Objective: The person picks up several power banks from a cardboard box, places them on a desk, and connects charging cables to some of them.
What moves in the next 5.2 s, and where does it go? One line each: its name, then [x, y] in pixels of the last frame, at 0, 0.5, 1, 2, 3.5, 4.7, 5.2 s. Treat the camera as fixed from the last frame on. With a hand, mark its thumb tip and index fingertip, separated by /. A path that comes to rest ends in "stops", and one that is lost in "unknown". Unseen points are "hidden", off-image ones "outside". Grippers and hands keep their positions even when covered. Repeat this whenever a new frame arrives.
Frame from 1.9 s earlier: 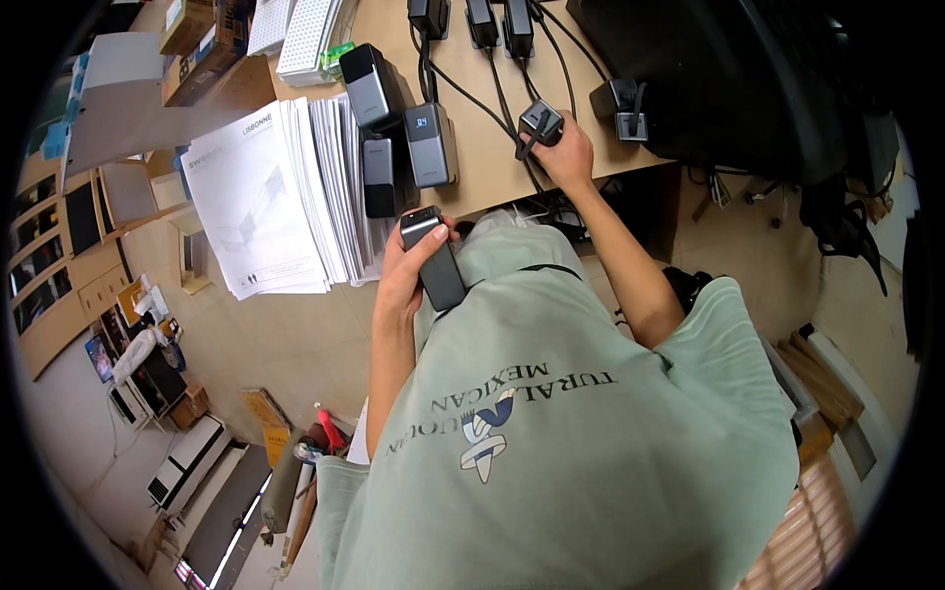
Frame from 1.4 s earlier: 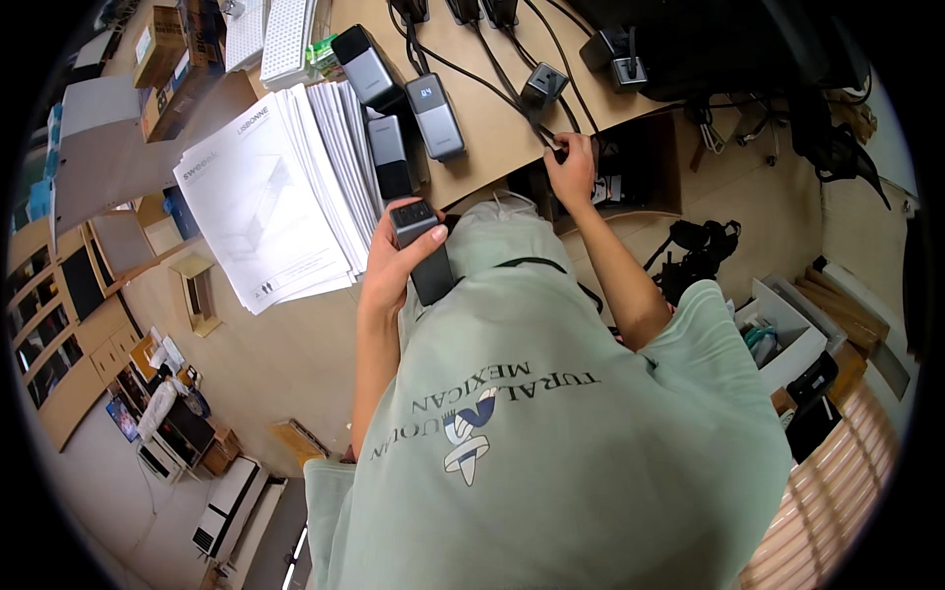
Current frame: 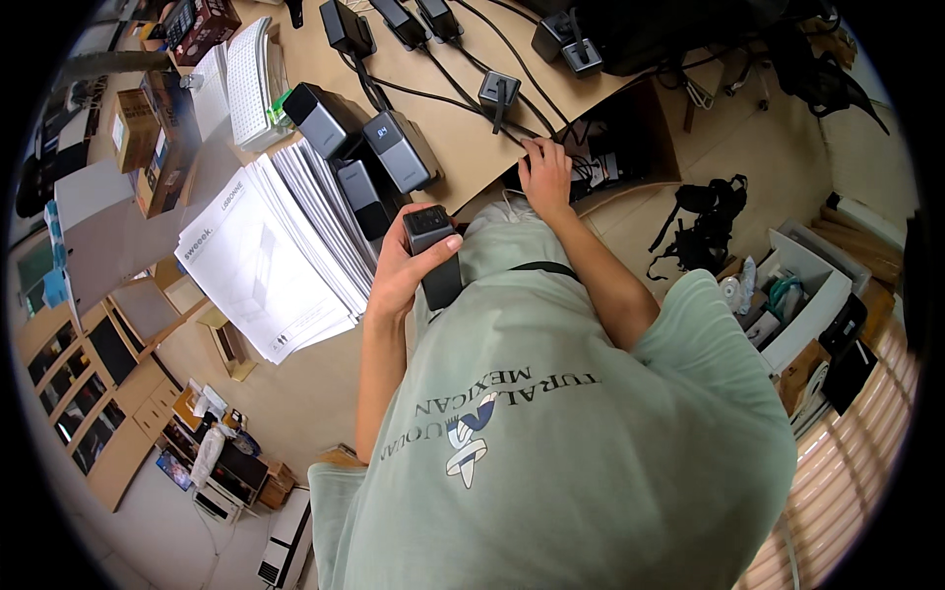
grey and black power bank: [436, 258] [455, 224] [489, 206] [475, 208] [448, 233] [418, 344] [377, 421]
black charging cable: [532, 81] [532, 81] [532, 81] [532, 81] [483, 224] [514, 202] [435, 367]
left hand: [456, 242]/[438, 212] [477, 199]/[466, 180] [515, 183]/[500, 180] [483, 170]/[481, 174] [454, 199]/[457, 186] [419, 362]/[448, 314] [390, 460]/[402, 402]
right hand: [522, 159]/[526, 145] [514, 178]/[515, 155] [508, 179]/[507, 150] [483, 191]/[465, 183] [478, 252]/[485, 251] [592, 93]/[574, 102] [440, 339]/[400, 281]

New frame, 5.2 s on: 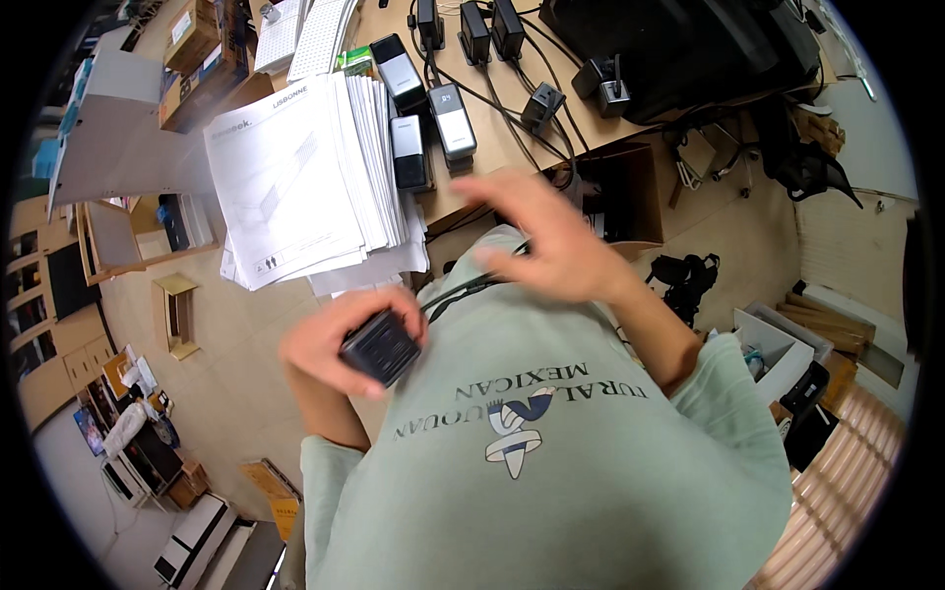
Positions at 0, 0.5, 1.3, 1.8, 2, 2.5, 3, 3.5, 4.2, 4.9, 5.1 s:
grey and black power bank: [378, 348] [354, 373] [391, 372] [405, 348] [408, 341] [408, 330] [434, 327] [461, 307] [444, 309] [532, 233] [560, 214]
black charging cable: [470, 286] [480, 269] [468, 272] [427, 336] [415, 343] [399, 353] [420, 331] hidden hidden hidden hidden
left hand: [382, 402]/[413, 333] [353, 405]/[383, 355] [392, 392]/[427, 349] [440, 391]/[417, 310] [446, 359]/[394, 311] [428, 334]/[382, 306] [445, 330]/[411, 302] [464, 312]/[439, 269] [501, 309]/[528, 259] [596, 255]/[643, 249] [610, 247]/[643, 239]
right hand: [482, 256]/[462, 187] [537, 248]/[533, 263] [510, 273]/[505, 269] [453, 326]/[449, 318] [446, 336]/[450, 330] [439, 350]/[451, 350] [441, 332]/[461, 329] [465, 310]/[494, 307] [526, 312]/[540, 305] [583, 209]/[552, 215] [571, 197]/[549, 198]

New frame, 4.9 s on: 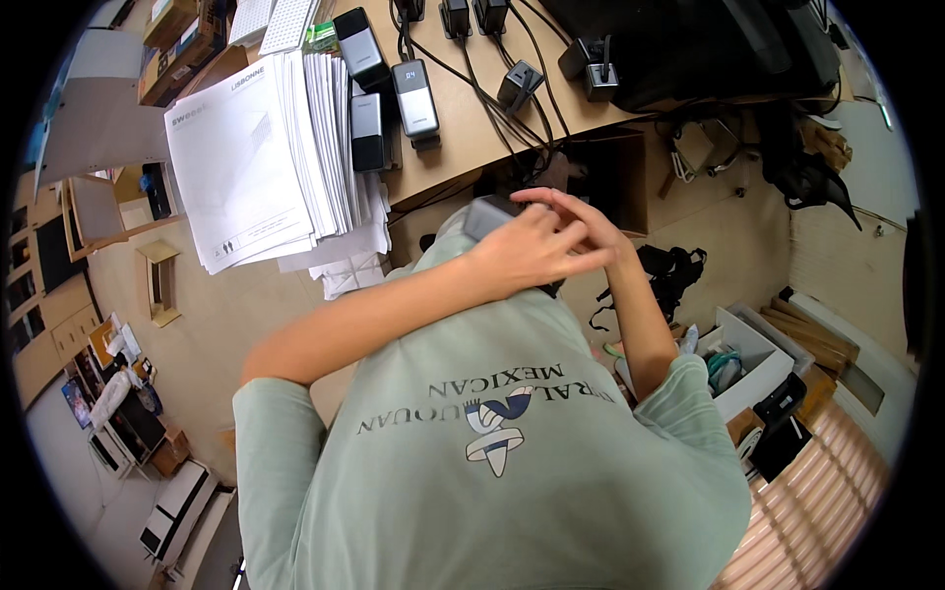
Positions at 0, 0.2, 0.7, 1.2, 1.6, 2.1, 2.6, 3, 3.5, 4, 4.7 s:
grey and black power bank: [495, 221] [532, 199] [555, 156] [573, 150] [553, 122] [544, 95] [553, 98] stops
slim power bank with built-in cable: [518, 86] [518, 86] [518, 86] [518, 86] [518, 86] [518, 86] [520, 90] [479, 104] [470, 147] [483, 194] [456, 175]
black charging cable: hidden hidden [596, 181] [597, 185] [538, 43] stops
left hand: [560, 253]/[611, 252] [579, 243]/[616, 238] [441, 146]/[423, 99] [423, 134]/[406, 104] [439, 122]/[424, 89] [447, 147]/[422, 102] [448, 149]/[423, 102] [495, 119]/[450, 102] [474, 165]/[439, 133] [488, 186]/[484, 193] [460, 157]/[462, 166]
right hand: [551, 200]/[519, 203] [544, 184]/[522, 183] [551, 127]/[513, 151] [571, 127]/[548, 144] [546, 116]/[557, 113] [539, 112]/[550, 73] [528, 103]/[513, 72] [503, 78]/[492, 57] [508, 75]/[479, 80] [502, 66]/[480, 75] [439, 38]/[424, 51]

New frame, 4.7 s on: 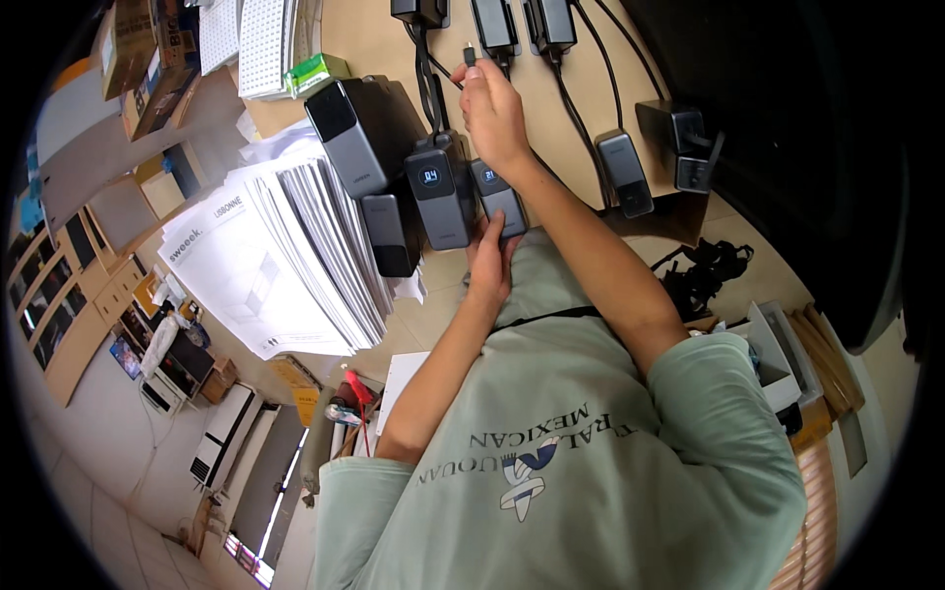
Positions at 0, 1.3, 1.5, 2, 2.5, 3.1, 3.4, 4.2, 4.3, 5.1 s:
slim power bank with built-in cable: [499, 198] [490, 143] stops
thick grey power bank with built-in cable: [692, 173] [692, 173] [692, 173] [692, 173] [692, 173] [692, 173] [686, 184] [507, 267] [500, 270] [528, 197]
left hand: [502, 212]/[504, 207] [402, 39]/[402, 3] [402, 40]/[400, 3] [397, 47]/[400, 5] [408, 46]/[399, 9] [381, 47]/[393, 1] [479, 114]/[479, 48] [445, 219]/[535, 234] [443, 223]/[530, 248] [492, 203]/[551, 204]
right hand: [474, 72]/[455, 85] [403, 40]/[395, 51] [408, 39]/[398, 49] [412, 38]/[401, 48] [411, 37]/[407, 47] [663, 188]/[706, 177] [673, 185]/[708, 183] [523, 213]/[466, 190] [512, 224]/[467, 190] [509, 133]/[508, 134]

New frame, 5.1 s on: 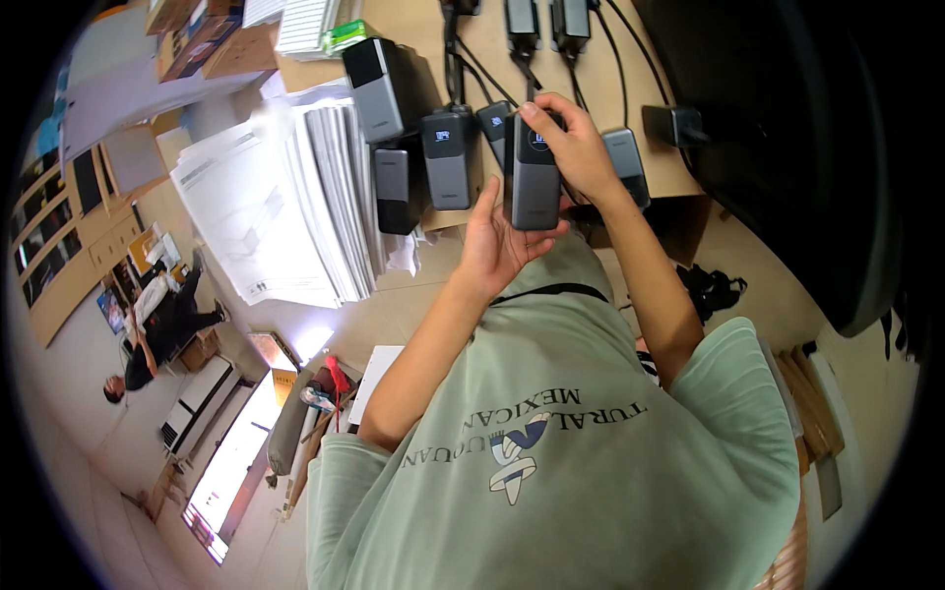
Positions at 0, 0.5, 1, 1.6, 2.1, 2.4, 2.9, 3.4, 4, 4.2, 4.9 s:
thick grey power bank with built-in cable: [533, 170] [500, 160] stops
left hand: [498, 176]/[553, 186] [547, 165]/[564, 174] [523, 187]/[538, 190] [520, 237]/[520, 218] [445, 98]/[449, 77] [406, 92]/[410, 73] [415, 110]/[417, 93] [407, 119]/[407, 102] outside outside [420, 25]/outside
right hand: [522, 110]/[522, 116] [504, 90]/[517, 87] [491, 110]/[501, 105] [490, 63]/[485, 66] [430, 53]/[429, 45] [489, 96]/[470, 71] [503, 108]/[490, 81] [459, 61]/[472, 46] [443, 20]/[445, 29] [441, 21]/[443, 31] [443, 20]/[431, 28]

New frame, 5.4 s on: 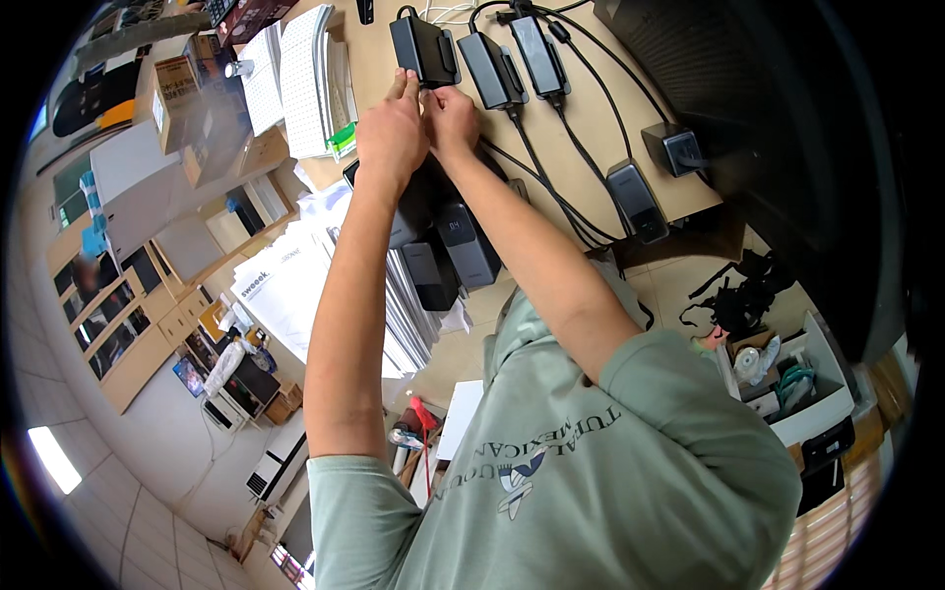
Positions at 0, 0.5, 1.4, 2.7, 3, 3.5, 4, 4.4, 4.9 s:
dark grey power bank with built-in cable: [672, 149] [672, 149] [672, 137] [511, 235] [506, 237] stops
left hand: [421, 102]/[414, 76] [420, 119]/[418, 77] [407, 115]/[412, 65] [533, 270]/[546, 263] [529, 280]/[541, 272] [366, 211]/[389, 187] [382, 99]/[403, 51] [399, 113]/[410, 62] [405, 104]/[409, 63]
right hand: [424, 89]/[427, 101] [427, 90]/[436, 100] [646, 133]/[690, 131] [505, 201]/[517, 184] [499, 190]/[509, 157] [429, 71]/[432, 72] [427, 88]/[418, 95] [424, 87]/[417, 98] [426, 87]/[433, 94]

